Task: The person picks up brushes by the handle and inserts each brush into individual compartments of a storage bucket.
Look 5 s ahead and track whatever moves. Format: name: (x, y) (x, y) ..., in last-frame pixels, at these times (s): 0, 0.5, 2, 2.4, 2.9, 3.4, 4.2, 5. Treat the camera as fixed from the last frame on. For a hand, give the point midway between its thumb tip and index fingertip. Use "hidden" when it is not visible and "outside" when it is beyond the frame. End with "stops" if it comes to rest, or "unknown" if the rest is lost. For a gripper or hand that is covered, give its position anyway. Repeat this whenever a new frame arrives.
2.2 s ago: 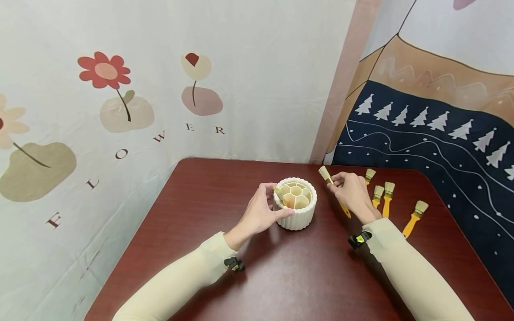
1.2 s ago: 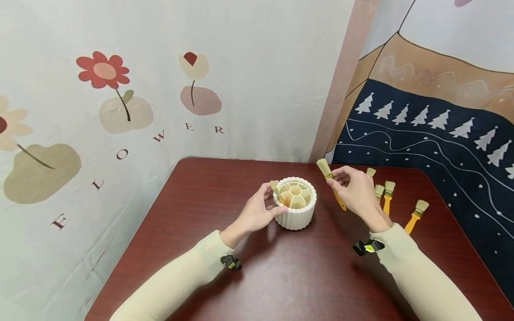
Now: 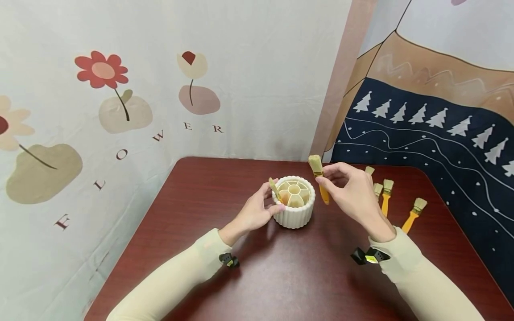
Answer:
yellow-handled paint brush: (320, 180) (312, 180) (290, 195) (288, 199) (287, 200) (283, 194) stops
right hand: (313, 176) (307, 178) (290, 202) (287, 207) (287, 206) (296, 200) (309, 185) (315, 179)

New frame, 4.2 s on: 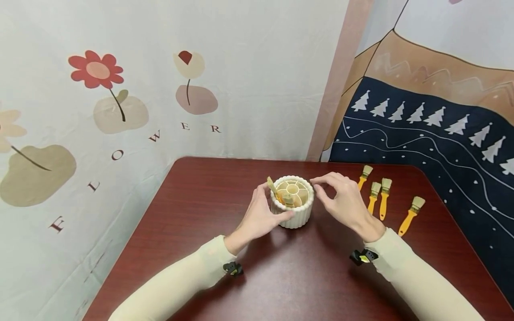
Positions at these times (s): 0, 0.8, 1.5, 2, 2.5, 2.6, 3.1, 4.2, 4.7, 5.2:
right hand: (308, 185) (314, 179) (320, 176) (324, 175) (329, 175) (331, 175) (344, 177) (365, 196) (365, 201) (363, 196)

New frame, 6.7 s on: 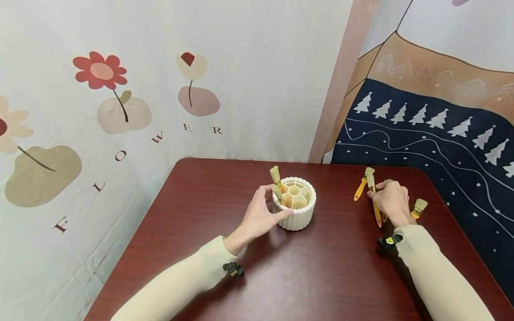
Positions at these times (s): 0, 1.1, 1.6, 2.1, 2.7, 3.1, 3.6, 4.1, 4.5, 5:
yellow-handled paint brush: (375, 201) (361, 192) (352, 189) (345, 185) (335, 181) (329, 180) (323, 180) (316, 181) (310, 184) (305, 189)
right hand: (367, 191) (354, 182) (346, 180) (338, 177) (328, 176) (323, 176) (317, 177) (310, 180) (305, 183) (301, 190)

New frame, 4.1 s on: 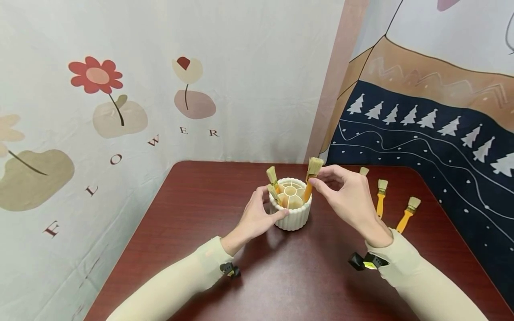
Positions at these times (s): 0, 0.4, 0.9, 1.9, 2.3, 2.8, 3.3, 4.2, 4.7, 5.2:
yellow-handled paint brush: (311, 180) (306, 183) (301, 189) (294, 196) (291, 199) (290, 201) stops
right hand: (306, 179) (301, 183) (296, 190) (290, 200) (289, 202) (287, 206) (287, 206) (288, 208) (301, 201) (312, 191)

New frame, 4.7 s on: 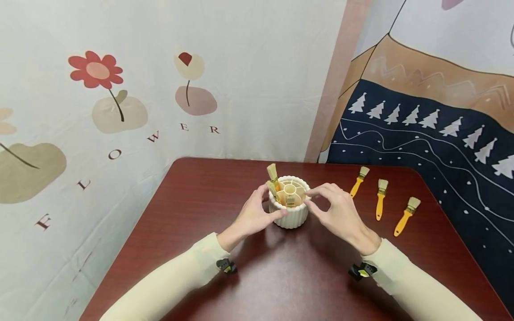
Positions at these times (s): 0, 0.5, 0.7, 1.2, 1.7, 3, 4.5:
right hand: (300, 200) (312, 190) (317, 188) (323, 186) (328, 183) (340, 179) (351, 182)

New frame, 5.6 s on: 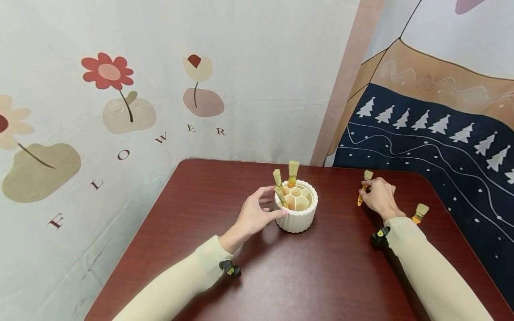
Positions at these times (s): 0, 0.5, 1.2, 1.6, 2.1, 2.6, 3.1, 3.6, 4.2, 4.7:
yellow-handled paint brush: (365, 187) (365, 186) (362, 185) (358, 186) (358, 184) (357, 181) (355, 184) (346, 181) (337, 181) (331, 181)
right hand: (355, 188) (357, 191) (358, 186) (354, 186) (353, 183) (351, 180) (347, 175) (339, 173) (330, 175) (325, 178)

